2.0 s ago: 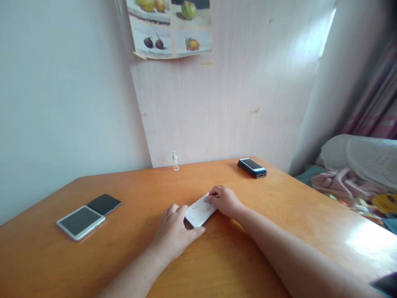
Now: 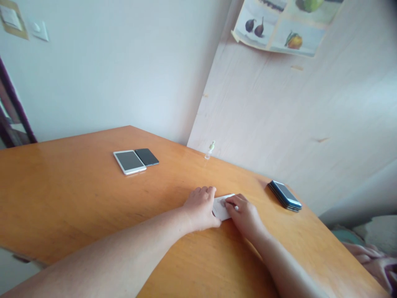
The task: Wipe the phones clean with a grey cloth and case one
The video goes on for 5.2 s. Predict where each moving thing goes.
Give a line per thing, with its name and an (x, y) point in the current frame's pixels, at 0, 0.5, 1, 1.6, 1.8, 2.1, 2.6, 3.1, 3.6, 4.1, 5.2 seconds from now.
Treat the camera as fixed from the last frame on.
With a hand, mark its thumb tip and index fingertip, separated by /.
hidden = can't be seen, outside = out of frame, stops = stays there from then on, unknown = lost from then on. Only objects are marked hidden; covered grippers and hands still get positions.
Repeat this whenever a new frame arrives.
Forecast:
small grey cloth: (226, 204) (219, 201) (225, 204) (221, 211) (243, 206) (225, 218) (226, 223) (226, 215) (231, 209) (231, 207) (235, 203)
left hand: (216, 220)/(216, 195) (217, 221)/(217, 193) (218, 222)/(217, 193) (219, 221)/(217, 200) (219, 223)/(216, 201) (220, 223)/(215, 207) (222, 225)/(215, 208) (220, 223)/(215, 208) (219, 223)/(215, 208) (219, 223)/(214, 208) (218, 223)/(216, 204)
right hand: (228, 204)/(224, 206) (225, 205)/(219, 200) (230, 206)/(224, 207) (227, 213)/(225, 215) (241, 207)/(240, 208) (231, 217)/(227, 217) (234, 222)/(231, 222) (232, 216)/(231, 218) (234, 211)/(234, 214) (234, 208)/(232, 211) (234, 205)/(228, 204)

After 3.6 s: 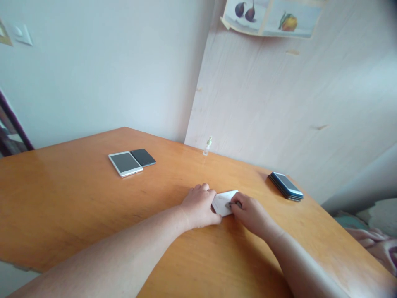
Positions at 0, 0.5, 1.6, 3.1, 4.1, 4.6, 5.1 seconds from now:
white phone: (225, 204) (226, 203) (226, 204) (234, 200) (226, 200) stops
small grey cloth: (231, 204) (231, 202) (235, 198) hidden (228, 201) (237, 200) (236, 195)
left hand: (220, 219)/(214, 204) (220, 218)/(214, 204) (219, 218)/(215, 200) (217, 214)/(214, 180) (217, 214)/(217, 195) stops
right hand: (234, 206)/(234, 209) (234, 203)/(232, 205) (234, 200)/(228, 199) (221, 203)/(211, 196) (230, 213)/(226, 203) (238, 218)/(234, 204) (234, 202)/(231, 198)

